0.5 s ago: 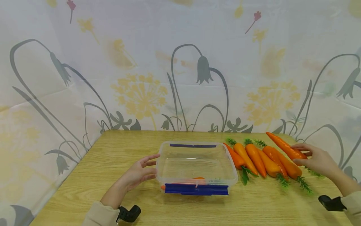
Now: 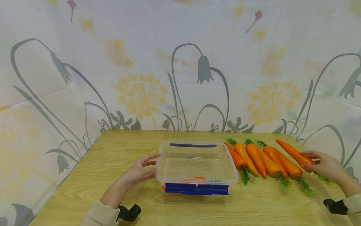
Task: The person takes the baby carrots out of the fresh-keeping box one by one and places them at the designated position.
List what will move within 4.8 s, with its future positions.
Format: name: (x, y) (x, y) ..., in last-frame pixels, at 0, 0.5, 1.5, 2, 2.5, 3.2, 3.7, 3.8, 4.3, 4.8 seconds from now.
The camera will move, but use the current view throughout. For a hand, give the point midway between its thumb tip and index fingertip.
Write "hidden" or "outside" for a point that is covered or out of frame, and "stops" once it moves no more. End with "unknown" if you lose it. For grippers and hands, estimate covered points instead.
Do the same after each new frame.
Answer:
orange toy carrot with green leaves: (297, 155) (297, 161) stops
right hand: (300, 159) (301, 165) (300, 160) (284, 157) (267, 155) (251, 152) (237, 149) (234, 148) (221, 147) (211, 148)

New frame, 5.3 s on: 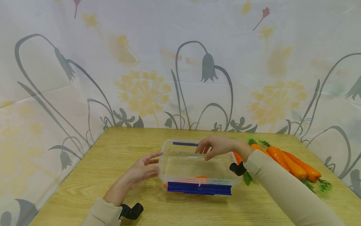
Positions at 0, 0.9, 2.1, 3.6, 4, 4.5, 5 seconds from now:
orange toy carrot with green leaves: (190, 181) (190, 180) (195, 152) (252, 140) (266, 141) (282, 143) (299, 146)
right hand: (201, 156) (199, 176) (203, 155) (256, 146) (270, 148) (288, 151) (305, 155)

